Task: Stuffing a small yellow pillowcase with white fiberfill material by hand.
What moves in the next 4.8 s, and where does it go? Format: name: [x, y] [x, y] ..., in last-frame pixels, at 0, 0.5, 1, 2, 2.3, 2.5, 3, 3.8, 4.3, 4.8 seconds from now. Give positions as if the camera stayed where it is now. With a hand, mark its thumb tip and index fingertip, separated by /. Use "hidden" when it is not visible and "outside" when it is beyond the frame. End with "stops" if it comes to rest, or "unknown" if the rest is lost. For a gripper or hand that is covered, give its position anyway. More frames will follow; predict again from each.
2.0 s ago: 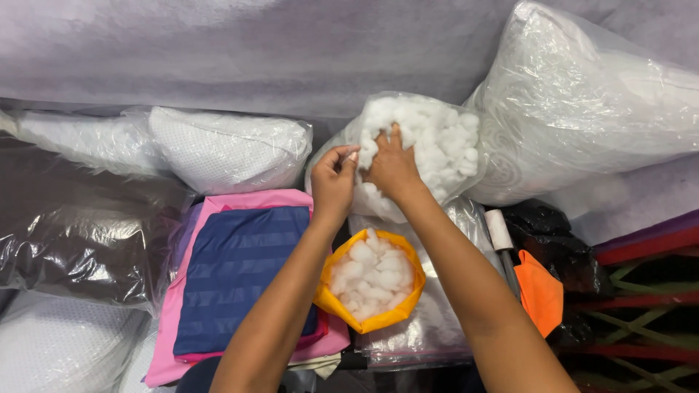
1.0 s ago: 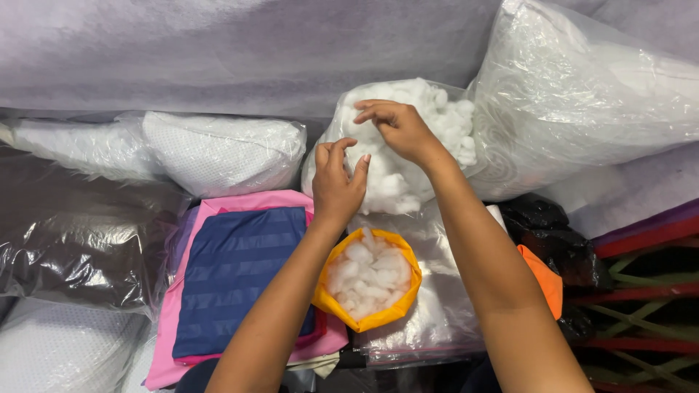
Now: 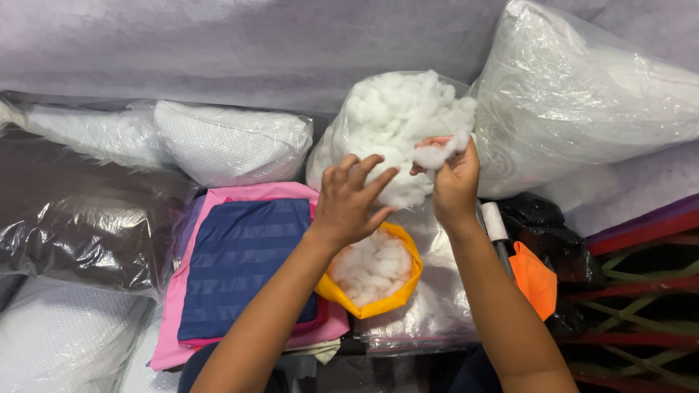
small yellow pillowcase: [369, 271] [369, 271] [369, 271] [365, 258] [363, 259] [358, 255] [356, 254] [359, 250] stops
white fiberfill tuft: [439, 152] [451, 206] [435, 230] hidden hidden hidden hidden hidden hidden hidden
tiny white fiberfill wisp: hidden [337, 164] [316, 248] hidden hidden hidden hidden hidden hidden hidden
left hand: [391, 210]/[396, 171] [343, 163]/[333, 161] [320, 227]/[329, 237] [326, 239]/[331, 237] [333, 251]/[328, 234] [322, 253]/[319, 233] [323, 250]/[339, 223] [352, 273]/[329, 226] [321, 246]/[320, 241] [325, 243]/[318, 227]
right hand: [432, 144]/[437, 146] [461, 201]/[451, 201] [419, 219]/[411, 224] [345, 259]/[347, 232] [346, 261]/[341, 244] [363, 258]/[346, 226] [379, 231]/[381, 217] [353, 233]/[353, 220] [335, 269]/[331, 260] [361, 266]/[358, 259]

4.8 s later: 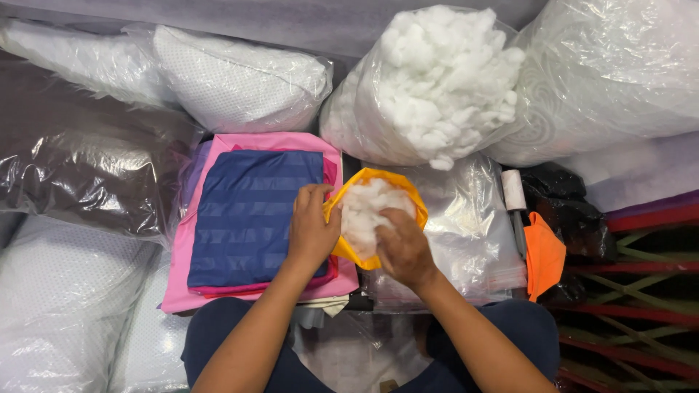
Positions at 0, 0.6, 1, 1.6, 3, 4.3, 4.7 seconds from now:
small yellow pillowcase: [377, 217] [379, 223] [384, 229] [376, 230] [374, 233] [372, 251] [373, 248]
left hand: [339, 209]/[333, 191] [376, 236]/[385, 217] [379, 232]/[389, 207] [337, 216]/[339, 212] [349, 218]/[350, 212] [347, 239]/[341, 218] [357, 228]/[354, 218]
right hand: [378, 235]/[376, 228] [430, 213]/[426, 217] [407, 222]/[422, 195] [371, 246]/[361, 212] [360, 253]/[351, 226] [405, 230]/[403, 221] [406, 226]/[407, 223]

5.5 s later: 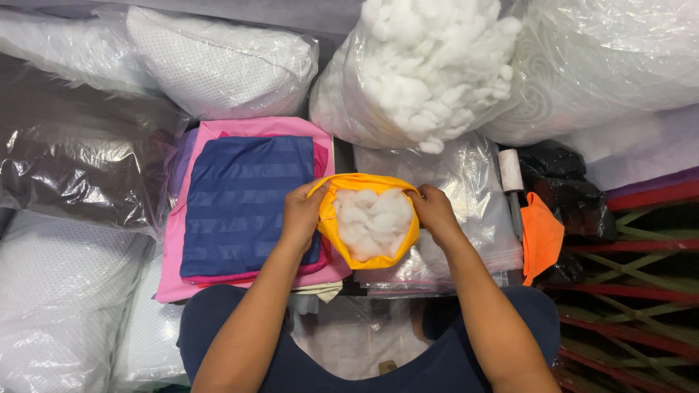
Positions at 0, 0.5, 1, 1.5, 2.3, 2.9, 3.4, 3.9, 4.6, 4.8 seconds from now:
small yellow pillowcase: [367, 221] [364, 211] [363, 199] [359, 193] [353, 202] [358, 206] [359, 211] [360, 216] [373, 215] [369, 217]
left hand: [325, 183]/[327, 180] [310, 181]/[321, 189] [325, 213]/[316, 203] [315, 197]/[310, 188] [380, 235]/[391, 204] [392, 237]/[386, 210] [383, 227]/[381, 199] [386, 230]/[381, 202] [332, 198]/[329, 195] [319, 197]/[321, 197]
right hand: [407, 193]/[408, 198] [406, 196]/[407, 201] [397, 198]/[409, 190] [409, 184]/[408, 182] [400, 210]/[397, 204] [405, 199]/[401, 207] [394, 208]/[396, 205] [402, 195]/[401, 196] [407, 193]/[415, 197] [414, 215]/[416, 216]

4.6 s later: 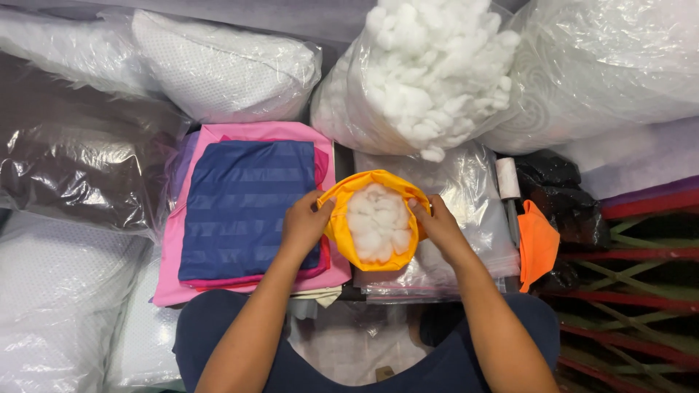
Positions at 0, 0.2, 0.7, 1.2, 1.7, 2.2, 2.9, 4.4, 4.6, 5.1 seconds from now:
small yellow pillowcase: [375, 219] [371, 222] [371, 208] [372, 204] [372, 197] [372, 208] [373, 214] [380, 209] [378, 209] [376, 213]
left hand: [334, 201]/[331, 199] [321, 200]/[324, 200] [333, 204]/[327, 191] [340, 207]/[327, 183] [326, 192]/[315, 179] [330, 195]/[332, 197] [330, 184]/[329, 185] [341, 211]/[343, 183] [337, 213]/[341, 180] [351, 216]/[358, 185]
right hand: [410, 199]/[416, 203] [415, 221]/[417, 222] [417, 214]/[416, 211] [407, 214]/[411, 211] [422, 203]/[429, 196] [419, 201]/[416, 206] [419, 197]/[422, 190] [362, 233]/[348, 208] [357, 237]/[344, 215] [408, 197]/[417, 178]

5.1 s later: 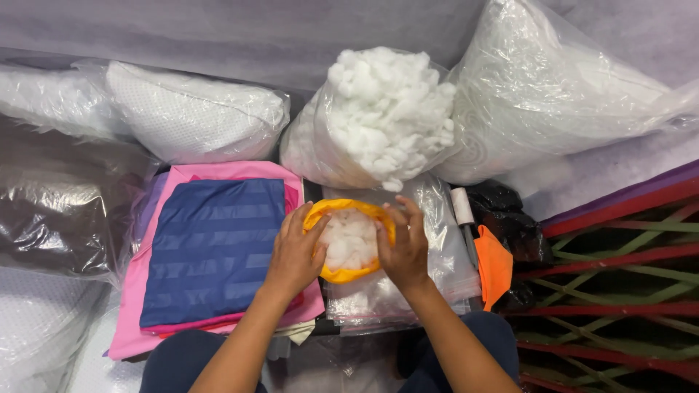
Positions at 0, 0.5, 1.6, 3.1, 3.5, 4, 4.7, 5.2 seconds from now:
white fiberfill tuft: hidden [415, 171] [441, 183] [351, 219] hidden hidden hidden hidden
left hand: [324, 245]/[330, 215] [324, 239]/[332, 214] [328, 241]/[321, 207] [323, 235]/[316, 197] [324, 234]/[327, 229] [326, 241]/[321, 223] [328, 242]/[323, 237] [324, 247]/[328, 236]
right hand: [376, 223]/[383, 205] [404, 169]/[411, 166] [444, 170]/[446, 172] [364, 237]/[355, 224] [345, 234]/[345, 221] [342, 250]/[330, 227] [354, 224]/[355, 220] [334, 245]/[331, 235]

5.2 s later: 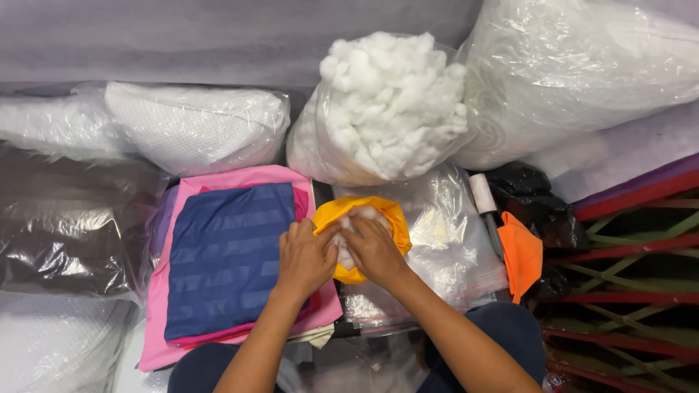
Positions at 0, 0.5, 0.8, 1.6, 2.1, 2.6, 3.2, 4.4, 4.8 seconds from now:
white fiberfill tuft: hidden hidden [436, 87] [384, 200] hidden hidden hidden hidden hidden
left hand: [335, 245]/[339, 233] [339, 239]/[331, 226] [336, 231]/[329, 219] [339, 235]/[337, 216] [326, 233]/[329, 209] [327, 236]/[331, 212] [321, 230]/[322, 221] [329, 225]/[318, 200] [338, 229]/[333, 219]
right hand: [345, 241]/[341, 231] [419, 131]/[454, 96] [433, 99]/[431, 79] [401, 198]/[398, 190] [341, 248]/[337, 227] [347, 247]/[337, 232] [373, 220]/[372, 212] [397, 227]/[402, 220] [345, 246]/[332, 222]

